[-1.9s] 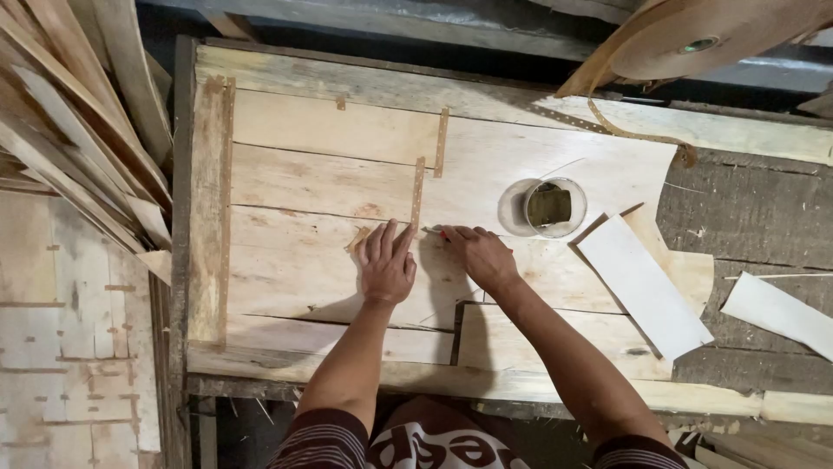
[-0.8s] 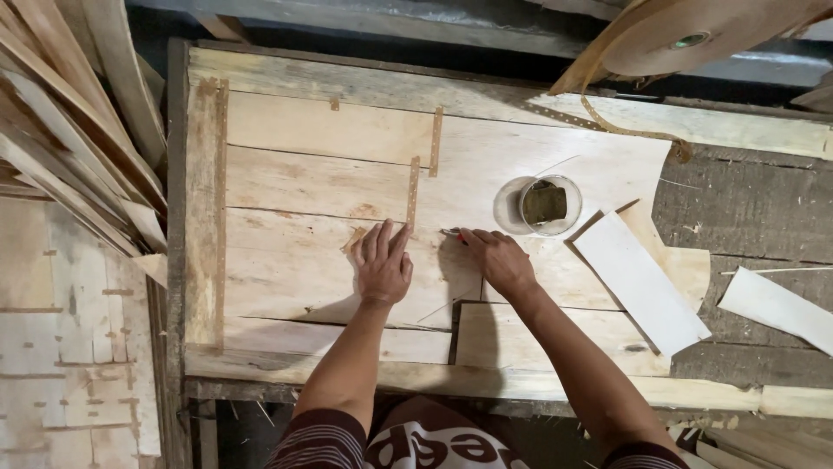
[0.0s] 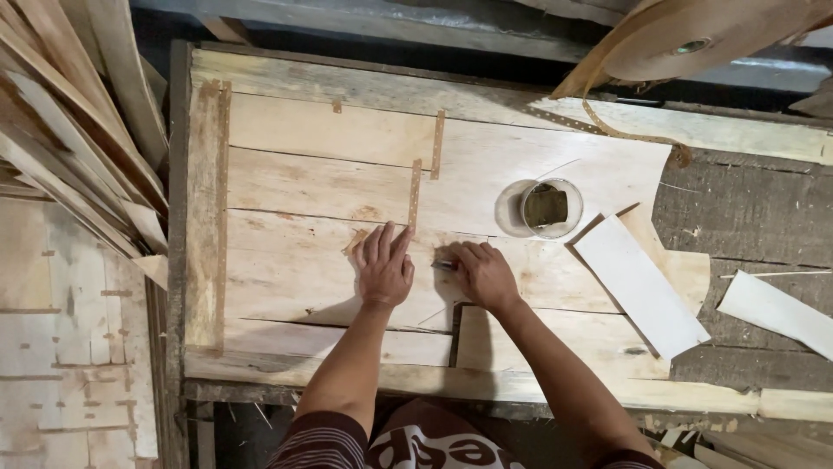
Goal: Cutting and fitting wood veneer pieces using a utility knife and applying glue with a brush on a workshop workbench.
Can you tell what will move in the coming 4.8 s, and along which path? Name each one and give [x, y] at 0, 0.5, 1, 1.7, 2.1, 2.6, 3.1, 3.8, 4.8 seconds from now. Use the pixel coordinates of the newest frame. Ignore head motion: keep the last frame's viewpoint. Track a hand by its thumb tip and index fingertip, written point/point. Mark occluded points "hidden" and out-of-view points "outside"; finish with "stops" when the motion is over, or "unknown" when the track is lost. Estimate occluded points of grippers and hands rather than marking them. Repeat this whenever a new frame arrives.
red utility knife: [450, 264] [495, 278] [495, 278] [495, 278] [495, 278] [495, 278] [460, 271] [435, 236] [416, 244]
right hand: [460, 265]/[454, 246] [439, 228]/[439, 223] [446, 234]/[446, 219] [438, 276]/[436, 251] [437, 250]/[426, 223] [422, 254]/[419, 231] [467, 278]/[467, 260] [447, 246]/[442, 220] [415, 251]/[426, 228]

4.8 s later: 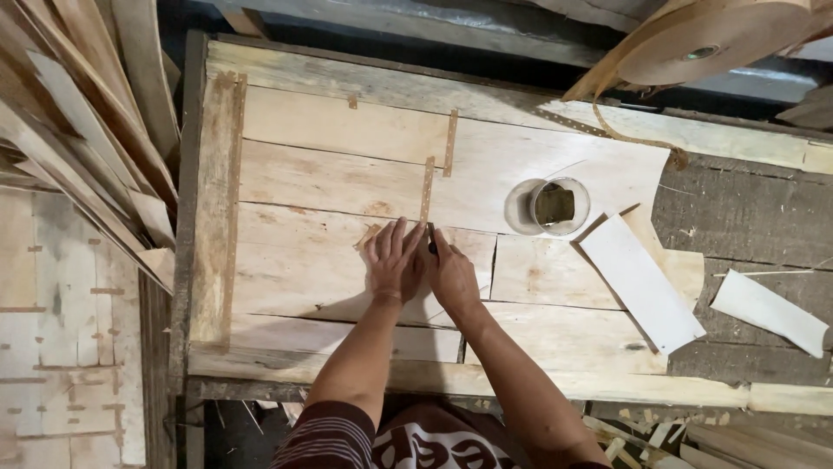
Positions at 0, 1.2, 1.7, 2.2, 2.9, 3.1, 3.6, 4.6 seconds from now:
red utility knife: [432, 242] [430, 241] [429, 241] [430, 234] [455, 235] [454, 243] [457, 233] [473, 231]
right hand: [428, 250]/[438, 228] [426, 250]/[437, 229] [432, 260]/[423, 236] [432, 260]/[437, 228] [469, 251]/[451, 226] [471, 257]/[445, 235] [477, 241]/[455, 221] [474, 244]/[451, 219]

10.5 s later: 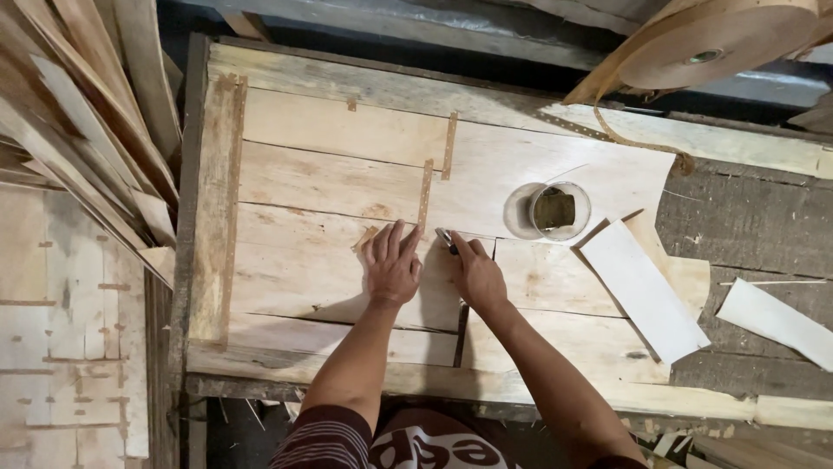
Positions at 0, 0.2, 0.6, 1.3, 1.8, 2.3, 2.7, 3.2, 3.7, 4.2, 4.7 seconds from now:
red utility knife: [450, 244] [454, 243] [444, 249] [446, 247] [449, 246] [455, 239] [458, 240] [459, 242] [461, 245] [518, 255] [512, 277]
right hand: [459, 261]/[456, 231] [460, 262]/[461, 232] [448, 264]/[451, 238] [440, 256]/[449, 236] [443, 256]/[450, 234] [455, 251]/[461, 229] [468, 250]/[474, 228] [455, 226]/[452, 213] [455, 253]/[468, 235] [508, 259]/[536, 240] [419, 256]/[424, 223]

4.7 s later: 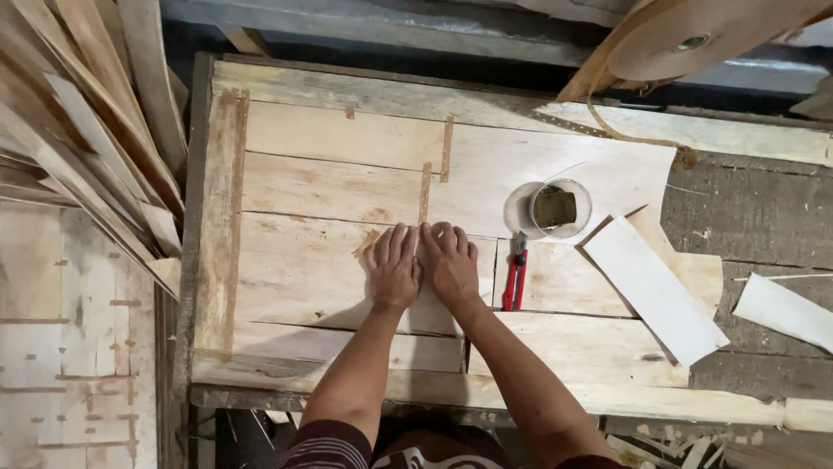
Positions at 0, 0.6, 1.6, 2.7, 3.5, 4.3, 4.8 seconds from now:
short strip of brown paper tape: [366, 242] [366, 242] [378, 233] [536, 238] [562, 201] [557, 204] [552, 202]
left hand: [417, 259]/[412, 227] [413, 255]/[408, 228] [363, 246]/[365, 238] [531, 247]/[528, 245] [562, 203]/[559, 181] [553, 211]/[554, 188] [555, 221]/[549, 192]
right hand: [421, 256]/[425, 222] [462, 265]/[454, 240] [433, 290]/[432, 281] [558, 241]/[556, 232] [568, 201]/[595, 194] [563, 200]/[589, 201] [570, 190]/[585, 201]

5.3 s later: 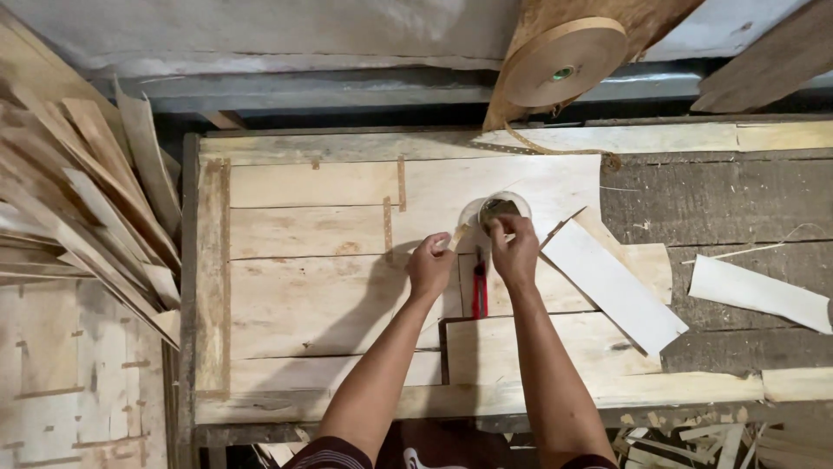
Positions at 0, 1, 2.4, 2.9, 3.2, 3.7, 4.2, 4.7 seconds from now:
short strip of brown paper tape: [466, 229] [320, 244] [316, 221] stops
left hand: [450, 252]/[446, 236] [319, 259]/[313, 249] [316, 227]/[308, 227] [314, 226]/[307, 226] [318, 226]/[310, 227] [315, 224]/[309, 231] [295, 212]/[304, 234] [307, 229]/[309, 231]
right hand: [499, 220]/[503, 216] [321, 227]/[322, 223] [318, 207]/[329, 200] [318, 204]/[334, 197] [316, 207]/[332, 196] [322, 209]/[335, 197] [317, 208]/[333, 197] [324, 201]/[335, 195]

